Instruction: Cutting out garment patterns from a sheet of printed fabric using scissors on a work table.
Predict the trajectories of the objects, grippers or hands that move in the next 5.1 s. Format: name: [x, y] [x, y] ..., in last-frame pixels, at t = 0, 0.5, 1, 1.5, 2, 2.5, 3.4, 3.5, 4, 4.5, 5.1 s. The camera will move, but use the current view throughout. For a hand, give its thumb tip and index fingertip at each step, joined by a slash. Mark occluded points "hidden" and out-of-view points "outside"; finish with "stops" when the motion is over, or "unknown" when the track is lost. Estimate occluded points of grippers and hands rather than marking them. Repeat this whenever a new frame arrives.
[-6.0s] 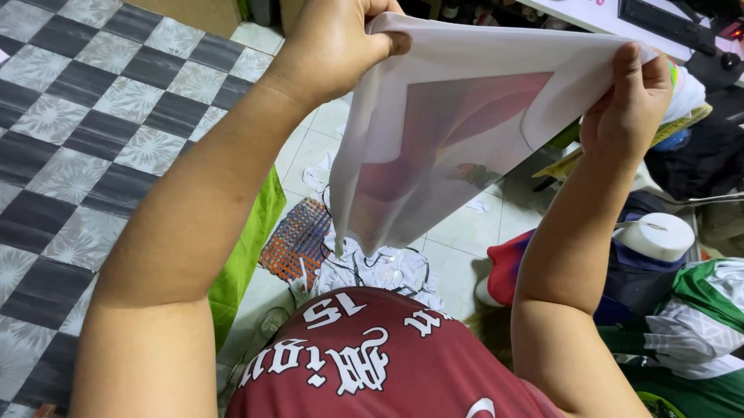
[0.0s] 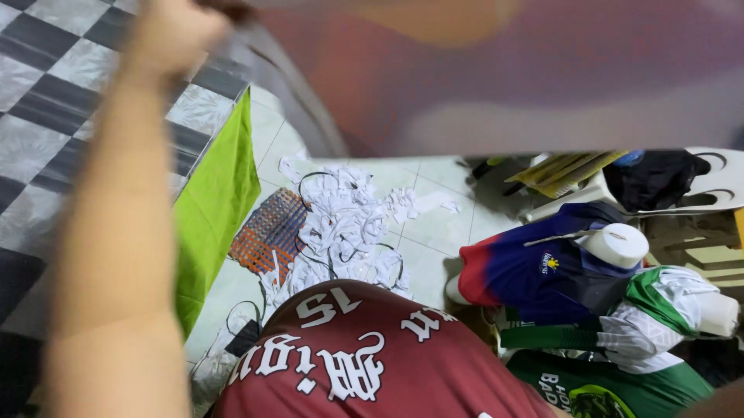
white fabric sheet with pink and purple print: [500, 75] [326, 126] [172, 171] [35, 211] [38, 205] [18, 186] outside outside [21, 194] [20, 195] [29, 197]

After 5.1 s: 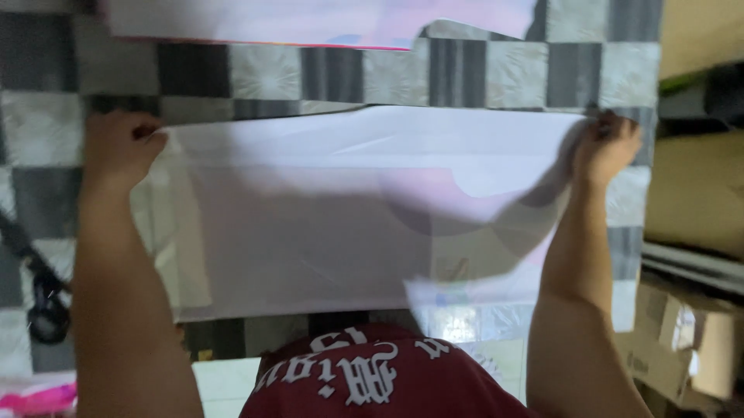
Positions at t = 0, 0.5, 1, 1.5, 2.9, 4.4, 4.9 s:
white fabric sheet with pink and purple print: [360, 215] [362, 213] [361, 200] [356, 225] stops
large black tailor scissors: [35, 279] [35, 279] [35, 279] [35, 279] [35, 279] [131, 367] [167, 377]
left hand: [164, 136]/[164, 128] [165, 149]/[158, 141] [159, 134]/[154, 128] [186, 179]/[149, 139] [114, 346]/[104, 340] [118, 396]/[138, 398] [122, 417]/[141, 384]
right hand: [596, 124]/[604, 117] [599, 127]/[603, 124] [579, 152]/[588, 138] [522, 177]/[552, 155] [318, 321]/[342, 297] outside outside

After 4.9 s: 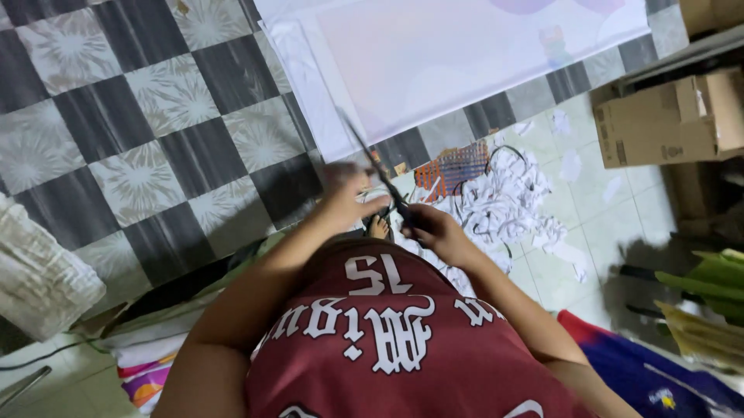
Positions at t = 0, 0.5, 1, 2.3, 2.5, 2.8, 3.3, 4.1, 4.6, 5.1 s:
large black tailor scissors: [386, 180] [403, 204] [390, 181] [385, 176] [382, 173] [380, 170] [380, 172] [369, 143] [367, 144] [358, 114]
left hand: [385, 193]/[382, 170] [335, 159]/[332, 157] [331, 155]/[327, 157] [329, 152]/[323, 157] stops
right hand: [405, 236]/[400, 218] [419, 236]/[415, 243] [400, 208]/[399, 217] [395, 199]/[390, 212] [391, 194]/[386, 208] [387, 191]/[384, 202] [383, 196]/[385, 209] [374, 163]/[377, 181] [367, 163]/[375, 179] [361, 127]/[363, 150]

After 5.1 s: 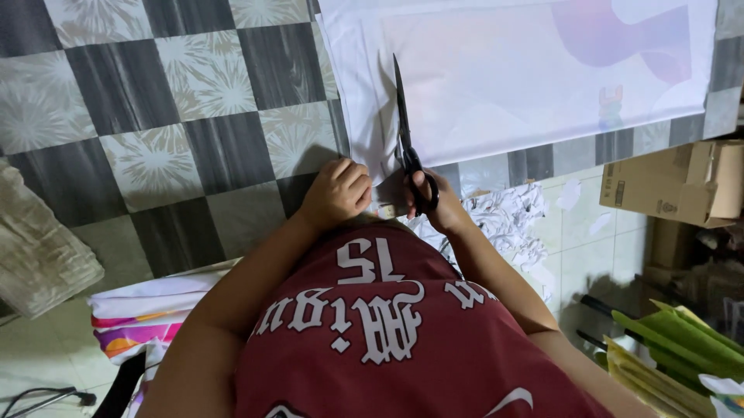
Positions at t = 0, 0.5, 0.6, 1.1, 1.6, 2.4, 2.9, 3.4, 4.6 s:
large black tailor scissors: [407, 142] [406, 130] [405, 123] [402, 114] [397, 76] [393, 28] [386, 113] [494, 221] [666, 186]
white fabric offcut strip: hidden hidden hidden hidden hidden [359, 70] [353, 73] [415, 215] hidden
left hand: [370, 184]/[364, 187] [370, 183]/[361, 186] [370, 183]/[361, 187] [375, 184]/[362, 185] [373, 179]/[364, 183] [371, 184]/[367, 181] [360, 187]/[355, 181] [390, 237]/[401, 227] [534, 156]/[523, 120]
right hand: [413, 168]/[405, 185] [414, 158]/[406, 177] [413, 147]/[405, 170] [403, 137]/[403, 157] [404, 101]/[400, 125] [394, 46]/[394, 77] [393, 153]/[391, 134] [490, 266]/[495, 241] [662, 204]/[640, 209]

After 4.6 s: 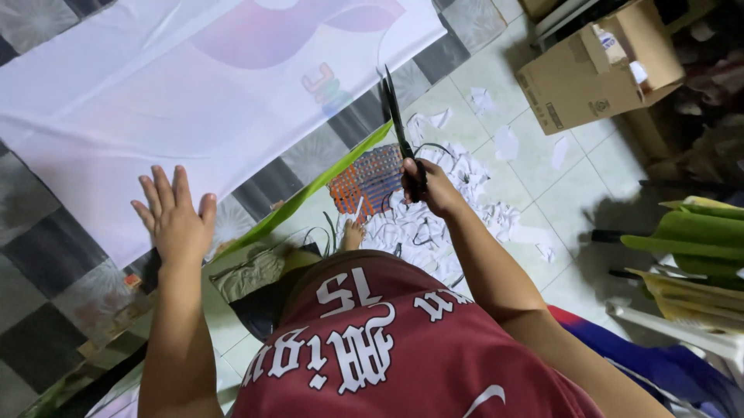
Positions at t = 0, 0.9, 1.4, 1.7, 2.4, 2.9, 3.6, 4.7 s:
large black tailor scissors: [403, 139] [390, 127] [378, 102] [373, 98] [364, 100] [359, 77] [353, 71] [350, 49]
left hand: [209, 197]/[177, 169] [125, 191]/[92, 160] [117, 180]/[85, 160] [118, 178]/[87, 159] [120, 174]/[87, 155] stops
right hand: [406, 161]/[404, 173] [390, 151]/[399, 166] [379, 124]/[379, 142] [369, 117]/[372, 139] [358, 118]/[356, 140] [353, 94]/[350, 118] [343, 85]/[337, 109] [341, 60]/[329, 83]

